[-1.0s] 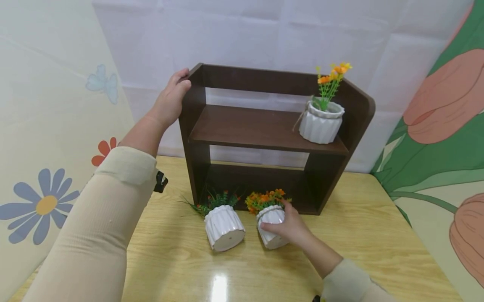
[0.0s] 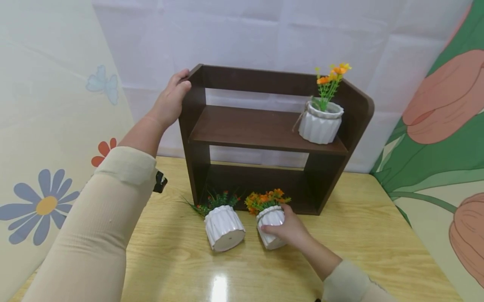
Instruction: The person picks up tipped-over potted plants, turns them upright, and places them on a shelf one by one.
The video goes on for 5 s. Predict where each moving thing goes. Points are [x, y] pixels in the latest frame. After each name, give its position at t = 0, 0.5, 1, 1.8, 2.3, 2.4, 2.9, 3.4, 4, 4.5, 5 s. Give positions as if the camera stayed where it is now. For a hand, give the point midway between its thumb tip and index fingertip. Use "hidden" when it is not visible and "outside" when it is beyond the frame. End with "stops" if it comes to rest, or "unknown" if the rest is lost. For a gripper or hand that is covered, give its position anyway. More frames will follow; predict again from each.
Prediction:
white ribbed pot with yellow and orange flowers: [272, 223] [272, 224] [267, 223] [270, 227] [276, 230] [276, 230] [275, 230] [276, 230] [275, 230] [276, 225] [279, 210]
right hand: [265, 216] [264, 218] [259, 216] [264, 222] [270, 225] [271, 226] [273, 226] [271, 226] [268, 226] [268, 223] [271, 205]

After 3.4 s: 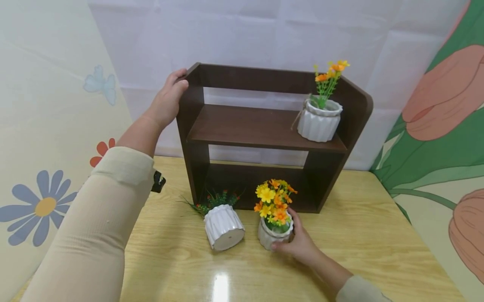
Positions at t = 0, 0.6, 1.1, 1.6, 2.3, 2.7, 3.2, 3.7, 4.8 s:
white ribbed pot with yellow and orange flowers: [275, 229] [275, 229] [276, 224] [278, 209] [276, 166] [270, 145] [268, 124] [271, 116] [271, 115]
right hand: [271, 225] [268, 225] [268, 222] [271, 204] [268, 159] [261, 136] [260, 116] [262, 108] [263, 106]

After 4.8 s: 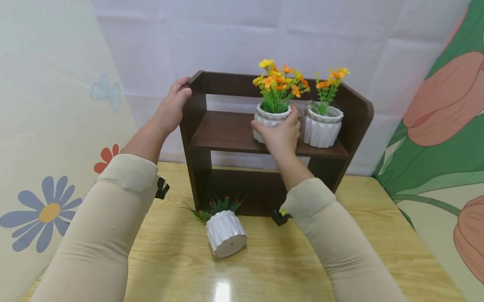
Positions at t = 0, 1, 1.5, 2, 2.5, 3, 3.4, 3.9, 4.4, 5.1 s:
right hand: [264, 112] [275, 123] [271, 141] [253, 173] [231, 202] [224, 213] [221, 216] [217, 218] [216, 221] [213, 225]

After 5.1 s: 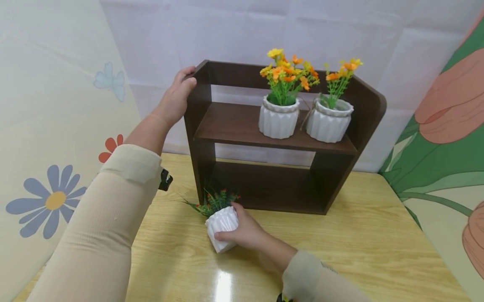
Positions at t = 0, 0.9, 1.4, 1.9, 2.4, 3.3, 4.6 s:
white ribbed pot with green grass and small red flowers: [223, 226] [227, 232] [234, 233] [237, 234] [237, 230] [240, 224] [239, 224]
right hand: [216, 217] [219, 224] [229, 225] [233, 227] [234, 225] [236, 221] [232, 220]

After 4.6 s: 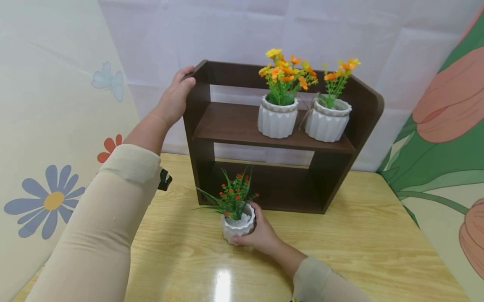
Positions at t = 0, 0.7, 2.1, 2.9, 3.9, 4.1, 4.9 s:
white ribbed pot with green grass and small red flowers: [238, 223] [236, 211] [232, 153] [226, 131] [227, 111] [227, 110] hidden
right hand: [232, 220] [229, 208] [224, 147] [219, 123] [220, 104] [220, 102] unknown

